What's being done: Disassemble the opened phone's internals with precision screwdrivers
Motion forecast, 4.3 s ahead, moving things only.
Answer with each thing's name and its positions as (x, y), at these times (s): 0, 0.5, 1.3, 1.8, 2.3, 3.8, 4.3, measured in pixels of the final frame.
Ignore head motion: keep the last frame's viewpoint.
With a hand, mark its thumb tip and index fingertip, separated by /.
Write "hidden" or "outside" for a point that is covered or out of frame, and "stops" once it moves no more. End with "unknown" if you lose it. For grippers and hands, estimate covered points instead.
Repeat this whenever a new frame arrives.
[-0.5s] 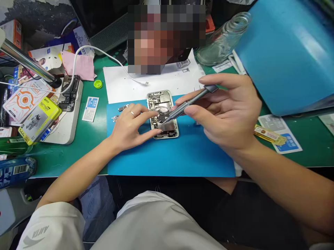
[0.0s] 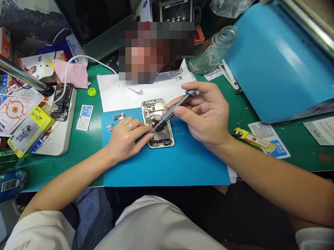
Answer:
dark gray precision screwdriver: (172, 111) (174, 111) (174, 113) (174, 114) (174, 115) (164, 136) (164, 137)
left hand: (155, 134)/(153, 129) (154, 134)/(152, 130) (154, 135)/(152, 134) (155, 137)/(151, 133) (155, 136)/(151, 134) (165, 166)/(156, 142) (165, 166)/(156, 143)
right hand: (172, 110)/(184, 88) (170, 116)/(182, 91) (171, 117)/(182, 93) (170, 119)/(182, 95) (170, 119)/(183, 95) (162, 140)/(165, 131) (162, 141)/(163, 133)

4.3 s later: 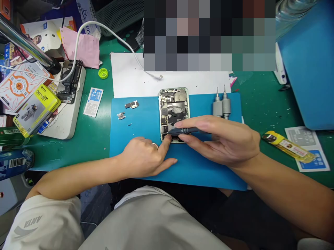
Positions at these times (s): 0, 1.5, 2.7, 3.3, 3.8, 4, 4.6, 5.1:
dark gray precision screwdriver: (184, 131) (181, 134) (176, 134) stops
right hand: (177, 136)/(188, 126) (181, 139)/(182, 140) (180, 138)/(175, 132) (177, 136)/(185, 130) (181, 134)/(176, 130) (180, 136)/(172, 136) (175, 136)/(178, 134) (176, 136)/(178, 132)

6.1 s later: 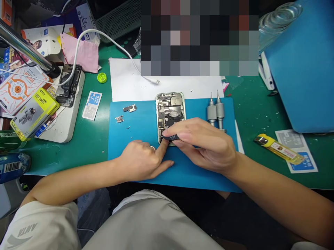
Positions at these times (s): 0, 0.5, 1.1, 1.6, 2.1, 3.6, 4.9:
dark gray precision screwdriver: (174, 138) (226, 118) (212, 118) (227, 116) (230, 112) (218, 101) (218, 101)
left hand: (171, 163)/(165, 139) (168, 160)/(166, 139) (171, 160)/(167, 138) (172, 162)/(171, 142) (174, 166)/(171, 146) (171, 161)/(167, 142) (170, 160)/(168, 141)
right hand: (173, 140)/(180, 133) (203, 125)/(271, 102) (194, 124)/(241, 103) (204, 123)/(272, 87) (200, 116)/(237, 93) (212, 110)/(195, 110) (204, 122)/(202, 117)

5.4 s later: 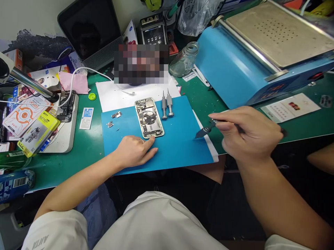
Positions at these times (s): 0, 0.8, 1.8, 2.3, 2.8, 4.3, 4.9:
dark gray precision screwdriver: (208, 128) (201, 132) (202, 144) (219, 139) (208, 122) (213, 98) (213, 98)
silver precision screwdriver: (170, 103) (170, 103) (170, 103) (170, 103) (170, 103) (184, 134) (174, 162)
left hand: (156, 150)/(153, 138) (156, 147)/(152, 139) (156, 147)/(153, 140) (156, 147)/(153, 140) (156, 147)/(153, 140) (155, 146)/(153, 139) (168, 160)/(157, 161)
right hand: (211, 122)/(206, 116) (188, 134)/(207, 120) (189, 143)/(191, 134) (231, 138)/(194, 139) (194, 126)/(189, 123) (196, 141)/(195, 142) (173, 167)/(166, 161)

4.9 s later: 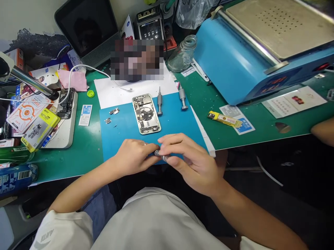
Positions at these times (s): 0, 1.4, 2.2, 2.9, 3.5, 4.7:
silver precision screwdriver: (161, 154) (189, 137) (195, 132) (199, 132) (199, 129) (191, 126)
left hand: (163, 155)/(153, 156) (120, 131)/(117, 124) (118, 114)/(115, 114) (156, 130)/(153, 128) (152, 132)/(150, 124) (158, 144)/(157, 130)
right hand: (165, 160)/(158, 155) (188, 137)/(189, 132) (198, 129)/(200, 125) (200, 130)/(202, 125) (199, 129)/(202, 124) (197, 127)/(201, 120)

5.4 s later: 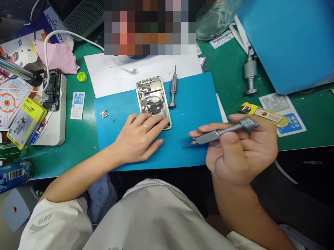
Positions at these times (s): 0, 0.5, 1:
silver precision screwdriver: (222, 133) (217, 133) (225, 124)
left hand: (163, 140)/(169, 122) (161, 140)/(167, 127) (162, 143)/(165, 129)
right hand: (222, 130)/(229, 120) (218, 130)/(228, 119) (231, 119)/(221, 112)

